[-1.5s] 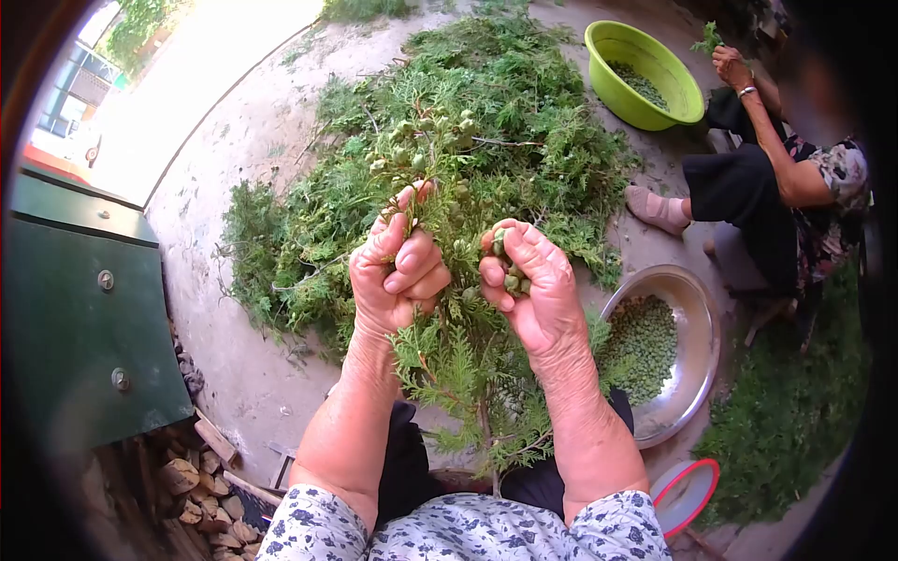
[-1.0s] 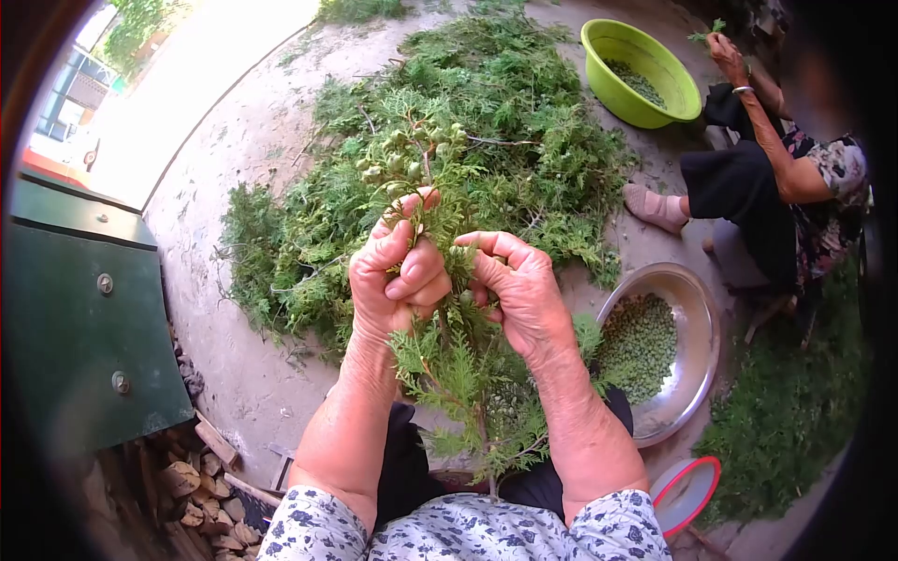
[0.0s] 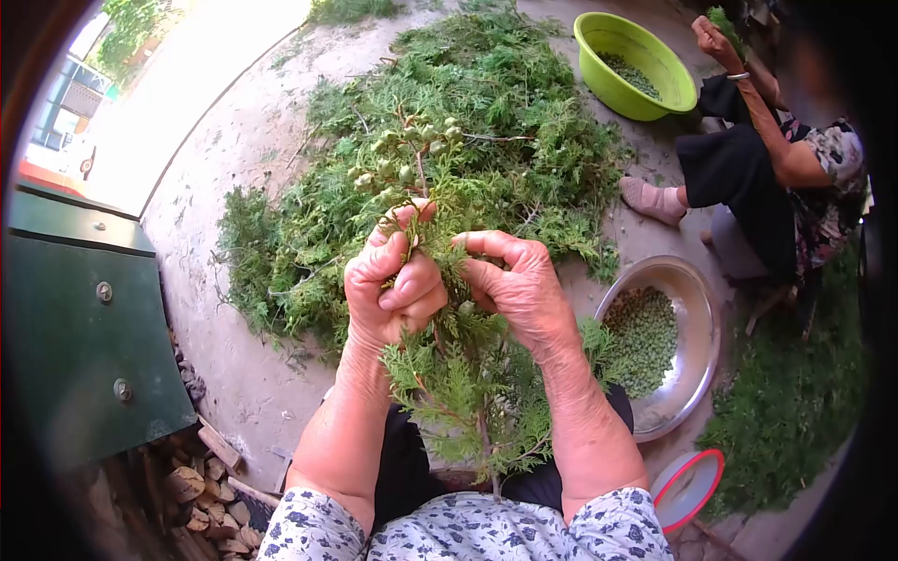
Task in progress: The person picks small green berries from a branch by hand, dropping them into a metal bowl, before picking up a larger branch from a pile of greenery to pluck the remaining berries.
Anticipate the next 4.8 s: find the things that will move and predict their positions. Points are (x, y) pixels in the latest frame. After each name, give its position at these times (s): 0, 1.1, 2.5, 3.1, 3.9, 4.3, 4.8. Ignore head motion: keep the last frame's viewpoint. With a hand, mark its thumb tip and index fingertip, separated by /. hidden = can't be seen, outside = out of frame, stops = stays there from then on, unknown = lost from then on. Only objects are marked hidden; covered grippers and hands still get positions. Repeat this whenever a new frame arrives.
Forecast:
cypress branch with green berries: (455, 302) (450, 303) (451, 307) (459, 325) (469, 346) (472, 356) (445, 335)
handful of small green berries: hidden hidden (531, 280) (624, 309) (684, 329) hidden hidden
left hand: (386, 229)/(420, 199) (385, 222)/(413, 190) (386, 239)/(396, 269) unknown
right hand: (462, 268)/(452, 247) (456, 297)/(461, 285) (525, 235)/(520, 226) (461, 316)/(454, 291) (697, 308)/(690, 306) (712, 343)/(707, 344) (431, 346)/(482, 274)

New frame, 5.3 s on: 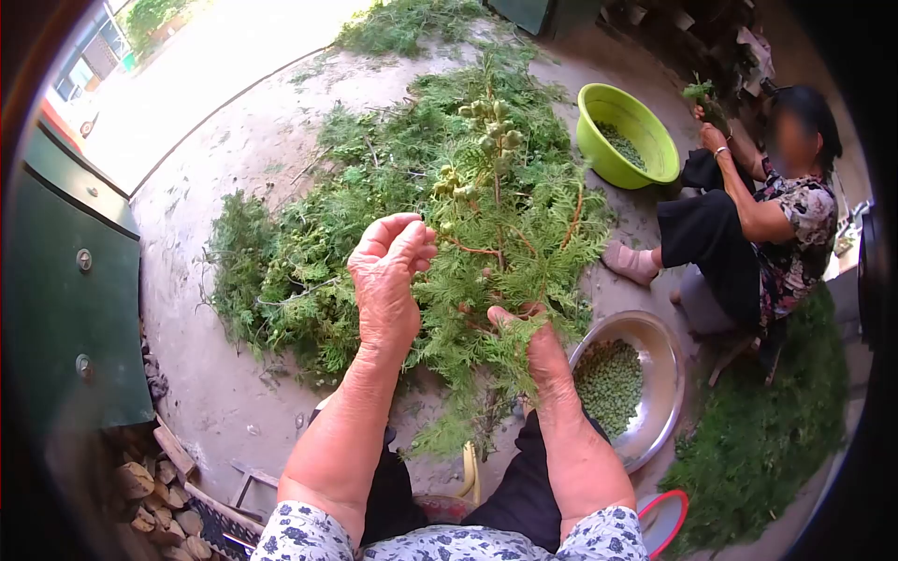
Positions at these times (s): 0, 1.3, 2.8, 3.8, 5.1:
cypress branch with green berries: (498, 266) (462, 321) (481, 273) (504, 268) (524, 290)
left hand: (418, 227)/(416, 219) (460, 245)/(458, 254) (488, 269)/(481, 248) (505, 287)/(497, 247) (517, 310)/(515, 302)
right hand: (491, 309)/(488, 284) (497, 294)/(501, 274) (549, 283)/(551, 268) (515, 286)/(520, 266) (525, 272)/(522, 300)

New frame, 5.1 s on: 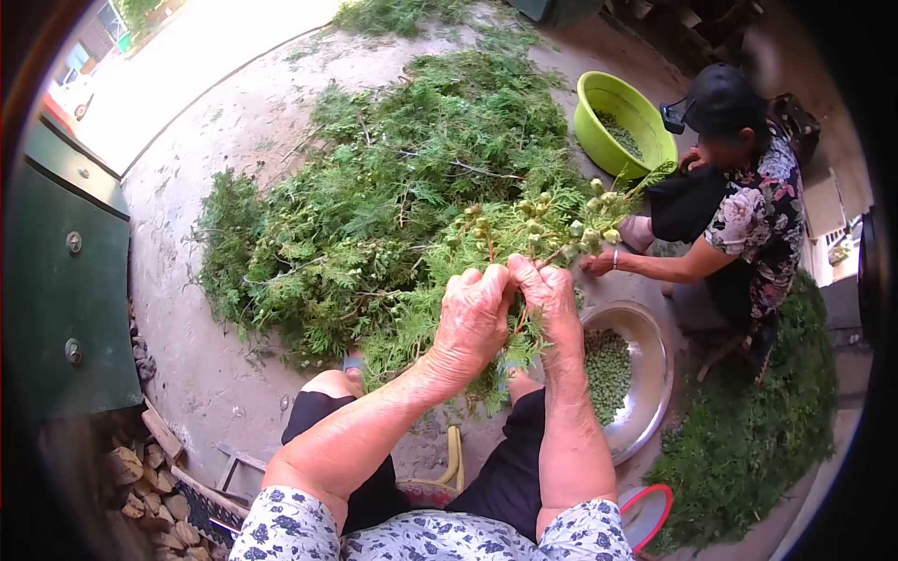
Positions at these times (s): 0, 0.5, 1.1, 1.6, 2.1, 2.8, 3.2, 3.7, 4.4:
cypress branch with green berries: (514, 273) (531, 292) (526, 276) (525, 223) (498, 262) (455, 286) stops
left hand: (506, 294)/(504, 286) (456, 241)/(463, 232) (519, 258)/(520, 254) (481, 235)/(482, 222) (481, 263)/(491, 244) (468, 272)/(483, 259) (467, 269)/(480, 254) (466, 269)/(478, 256) (478, 279)/(490, 267)
right hand: (516, 255)/(511, 284) (567, 253)/(544, 260) (544, 248)/(521, 253) (511, 270)/(524, 239) (604, 255)/(597, 232) (506, 281)/(510, 245) (505, 282)/(508, 257) (511, 262)/(509, 254) (540, 242)/(528, 246)

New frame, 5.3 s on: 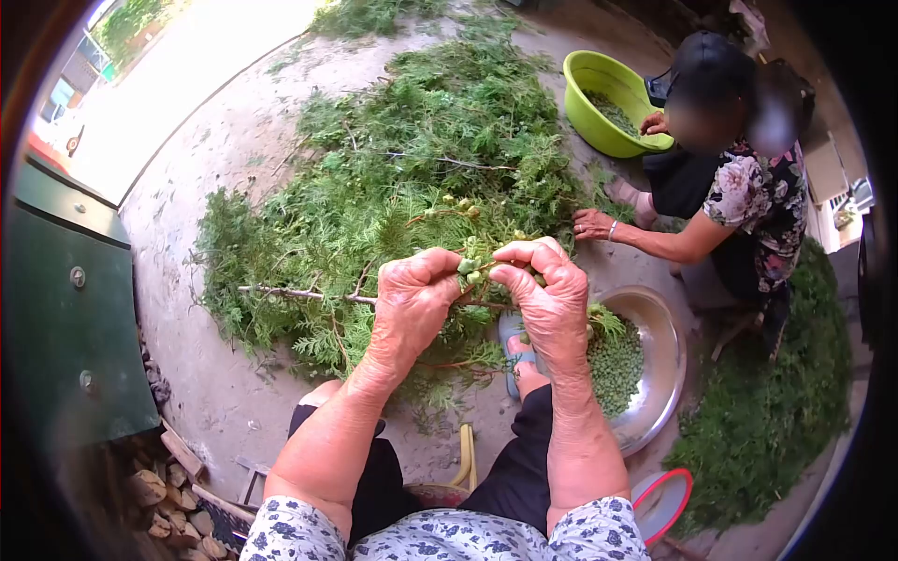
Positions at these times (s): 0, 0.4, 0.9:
cypress branch with green berries: (449, 295) (427, 285) (445, 292)
right hand: (495, 270)/(501, 256) (527, 250)/(512, 254) (555, 235)/(542, 233)

